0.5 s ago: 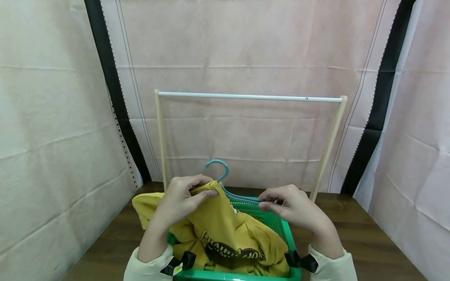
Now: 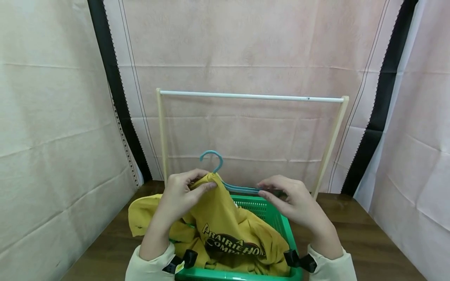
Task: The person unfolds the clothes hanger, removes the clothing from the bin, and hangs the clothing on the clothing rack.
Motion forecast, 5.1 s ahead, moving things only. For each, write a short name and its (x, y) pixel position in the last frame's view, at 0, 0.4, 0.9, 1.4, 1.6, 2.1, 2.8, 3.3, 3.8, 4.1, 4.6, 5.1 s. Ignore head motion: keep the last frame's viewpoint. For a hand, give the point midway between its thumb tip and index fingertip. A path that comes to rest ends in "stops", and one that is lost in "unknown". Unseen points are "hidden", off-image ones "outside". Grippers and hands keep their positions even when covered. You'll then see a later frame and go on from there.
yellow printed T-shirt: (225, 236) (223, 234) (223, 233) (223, 232) (223, 231) stops
blue plastic clothes hanger: (214, 176) (214, 173) (213, 172) (211, 171) (205, 170) (193, 165) (192, 166) (189, 166) (185, 167) (184, 165) (189, 170) (200, 172)
left hand: (214, 182) (214, 180) (214, 180) (210, 179) (206, 177) (193, 173) (192, 174) (190, 174) (186, 174) (184, 173) (189, 178) (198, 180)
right hand: (258, 193) (235, 200) (222, 205) (239, 210) (245, 207) (272, 200) (276, 201) (285, 198) (286, 196) (286, 196) (291, 189) (280, 187)

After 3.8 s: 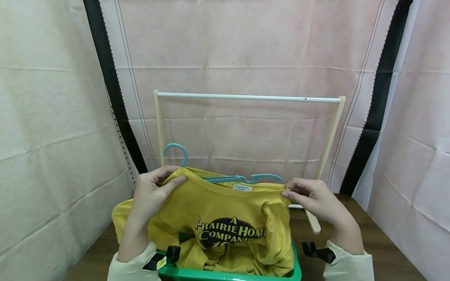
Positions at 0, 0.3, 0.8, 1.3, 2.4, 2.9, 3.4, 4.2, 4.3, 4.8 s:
yellow printed T-shirt: (221, 227) (220, 226) (221, 226) (221, 229) (222, 236) (223, 237) (224, 236) (226, 238) stops
blue plastic clothes hanger: (183, 168) (181, 166) (187, 171) (197, 173) (216, 179) (210, 175) (208, 173) (230, 182) (230, 182) (237, 184)
left hand: (183, 175) (182, 174) (187, 179) (196, 181) (215, 187) (209, 183) (208, 182) (228, 190) (228, 192) (217, 199)
right hand: (284, 196) (283, 196) (288, 189) (277, 187) (246, 196) (262, 196) (269, 198) (244, 204) (244, 205) (256, 199)

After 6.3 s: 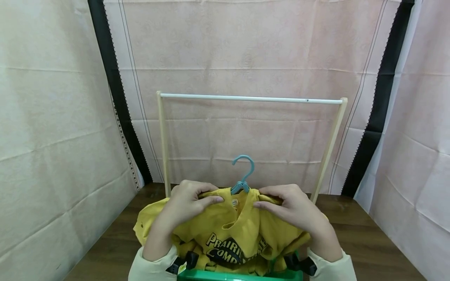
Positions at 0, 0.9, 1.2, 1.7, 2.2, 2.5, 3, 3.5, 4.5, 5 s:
yellow printed T-shirt: (231, 240) (232, 238) (230, 238) (230, 238) (230, 239) (230, 238) (233, 234) (235, 223) (247, 193) (249, 191)
blue plastic clothes hanger: (241, 185) (242, 184) (236, 180) (233, 180) (232, 180) (233, 180) (237, 172) (243, 157) (270, 117) (269, 115)
left hand: (221, 199) (224, 198) (219, 194) (216, 194) (220, 194) (223, 193) (223, 182) (212, 168) (198, 182) (200, 185)
right hand: (254, 202) (245, 194) (256, 192) (271, 198) (271, 199) (270, 198) (272, 191) (278, 177) (300, 137) (299, 133)

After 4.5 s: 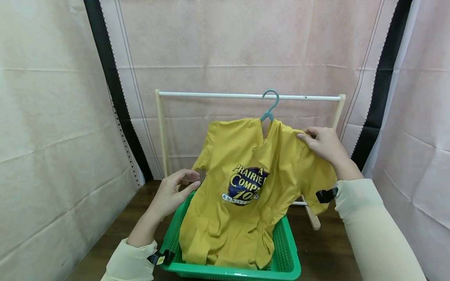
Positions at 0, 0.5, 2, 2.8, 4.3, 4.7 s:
left hand: (197, 180) (199, 183) (209, 165) (219, 193) unknown
right hand: (298, 134) (297, 131) (277, 135) (268, 192) (279, 207) (287, 185)

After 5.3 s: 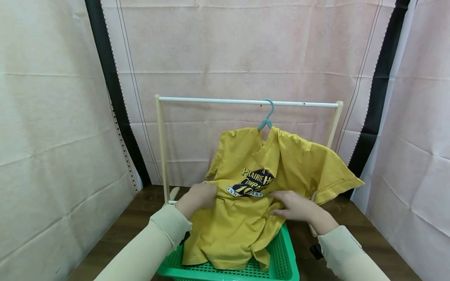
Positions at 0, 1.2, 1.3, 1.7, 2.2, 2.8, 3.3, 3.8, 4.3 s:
yellow printed T-shirt: (252, 191) (253, 192) (253, 190) (258, 182) stops
left hand: (211, 202) (206, 196) (206, 193) (212, 180) (215, 206) (212, 204) (213, 193) (219, 198) (215, 206)
right hand: (268, 204) (271, 200) (272, 195) (279, 180) (262, 206) (263, 209) (267, 194) (264, 193) (262, 209)

